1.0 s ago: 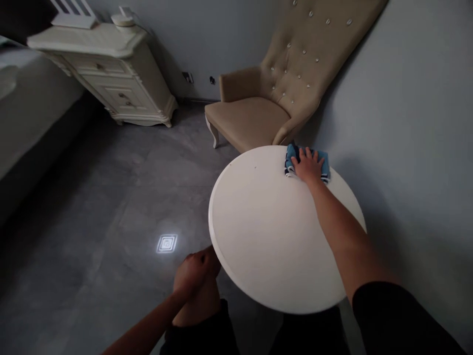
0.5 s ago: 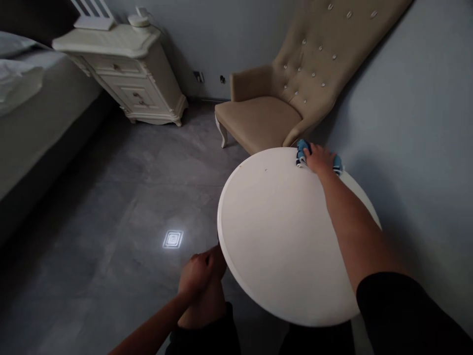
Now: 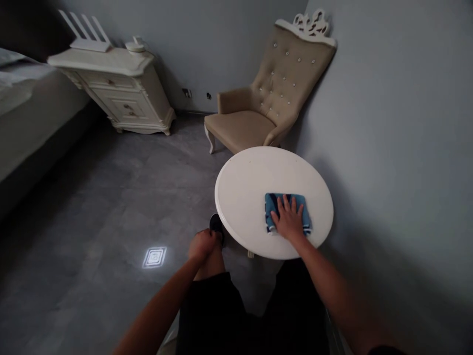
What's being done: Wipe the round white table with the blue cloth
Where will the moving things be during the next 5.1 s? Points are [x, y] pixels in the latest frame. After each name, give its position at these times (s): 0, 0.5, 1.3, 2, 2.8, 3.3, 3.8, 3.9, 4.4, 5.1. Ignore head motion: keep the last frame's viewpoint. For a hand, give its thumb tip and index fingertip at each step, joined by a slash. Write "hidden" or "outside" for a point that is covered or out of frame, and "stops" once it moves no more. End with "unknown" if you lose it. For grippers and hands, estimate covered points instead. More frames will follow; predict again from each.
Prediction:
folded blue cloth: [287, 212] [279, 207] [276, 151] [265, 244] [265, 152] [263, 157] [257, 238] [257, 240] [255, 166] [253, 156]
right hand: [272, 212]/[277, 198] [264, 207]/[268, 193] [267, 144]/[272, 144] [246, 249]/[248, 225] [253, 147]/[259, 143] [252, 154]/[257, 149] [240, 241]/[242, 220] [239, 245]/[242, 223] [242, 165]/[249, 157] [242, 154]/[246, 148]

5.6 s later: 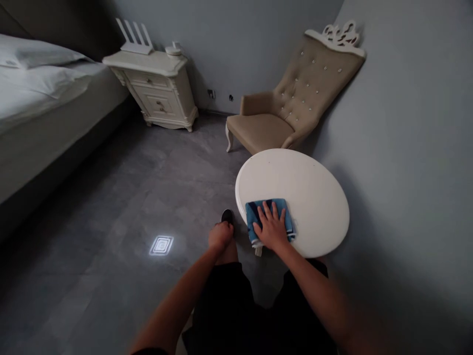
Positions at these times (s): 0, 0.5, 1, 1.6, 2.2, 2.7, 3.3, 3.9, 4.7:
folded blue cloth: [270, 220] [265, 186] [265, 152] [256, 194] [249, 203] [248, 162] [246, 208] [336, 236] [330, 172]
right hand: [254, 222]/[257, 206] [252, 185]/[255, 175] [255, 147]/[257, 150] [244, 197]/[243, 185] [236, 207]/[236, 193] [233, 160]/[239, 162] [234, 219]/[230, 217] [328, 238]/[333, 226] [325, 163]/[329, 165]

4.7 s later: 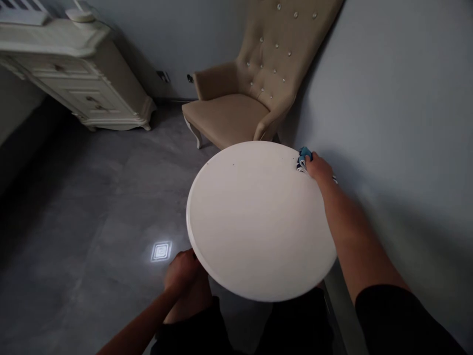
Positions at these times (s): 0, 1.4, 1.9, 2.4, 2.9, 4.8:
folded blue cloth: [314, 166] [308, 254] [317, 261] [316, 260] [317, 260] [329, 237]
right hand: [306, 156]/[312, 156] [289, 253]/[295, 230] [300, 260]/[309, 239] [299, 259]/[308, 238] [300, 259]/[308, 238] [315, 234]/[318, 217]

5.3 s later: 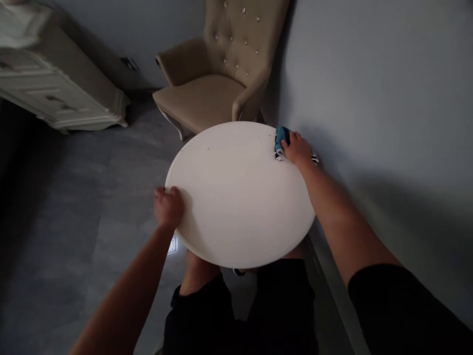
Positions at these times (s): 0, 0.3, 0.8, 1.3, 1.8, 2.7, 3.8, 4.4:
folded blue cloth: [293, 147] [292, 145] [308, 221] [296, 163] [278, 135] [280, 192] [280, 193] [273, 168]
right hand: [283, 139]/[290, 132] [283, 137]/[291, 130] [298, 224]/[303, 205] [281, 162]/[287, 150] [269, 130]/[277, 123] [265, 196]/[268, 178] [266, 198]/[269, 181] [258, 169]/[262, 155]

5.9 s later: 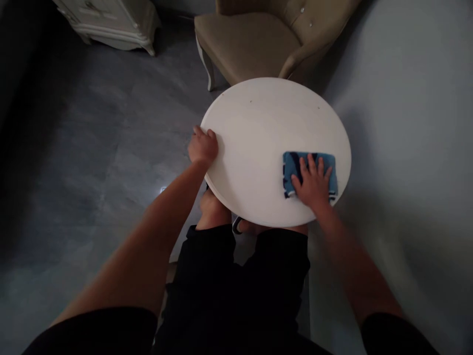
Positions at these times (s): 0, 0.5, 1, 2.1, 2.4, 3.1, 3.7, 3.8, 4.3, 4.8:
folded blue cloth: [310, 176] hidden hidden [315, 115] [314, 94] [298, 185] [301, 139] [304, 120] [308, 93] [300, 164]

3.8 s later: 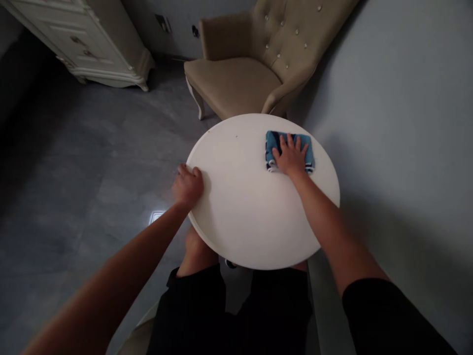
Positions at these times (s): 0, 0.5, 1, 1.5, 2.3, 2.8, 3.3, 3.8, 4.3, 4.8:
folded blue cloth: [290, 152] [292, 125] [291, 197] [284, 217] [286, 126] [287, 233] [287, 193] [293, 127] [295, 160] [289, 244]
right hand: [274, 148]/[281, 136] [279, 111]/[284, 115] [274, 196]/[280, 178] [265, 219]/[269, 197] [274, 118]/[282, 113] [269, 233]/[274, 209] [272, 192]/[278, 175] [282, 111]/[290, 117] [281, 157]/[289, 145] [271, 246]/[275, 221]

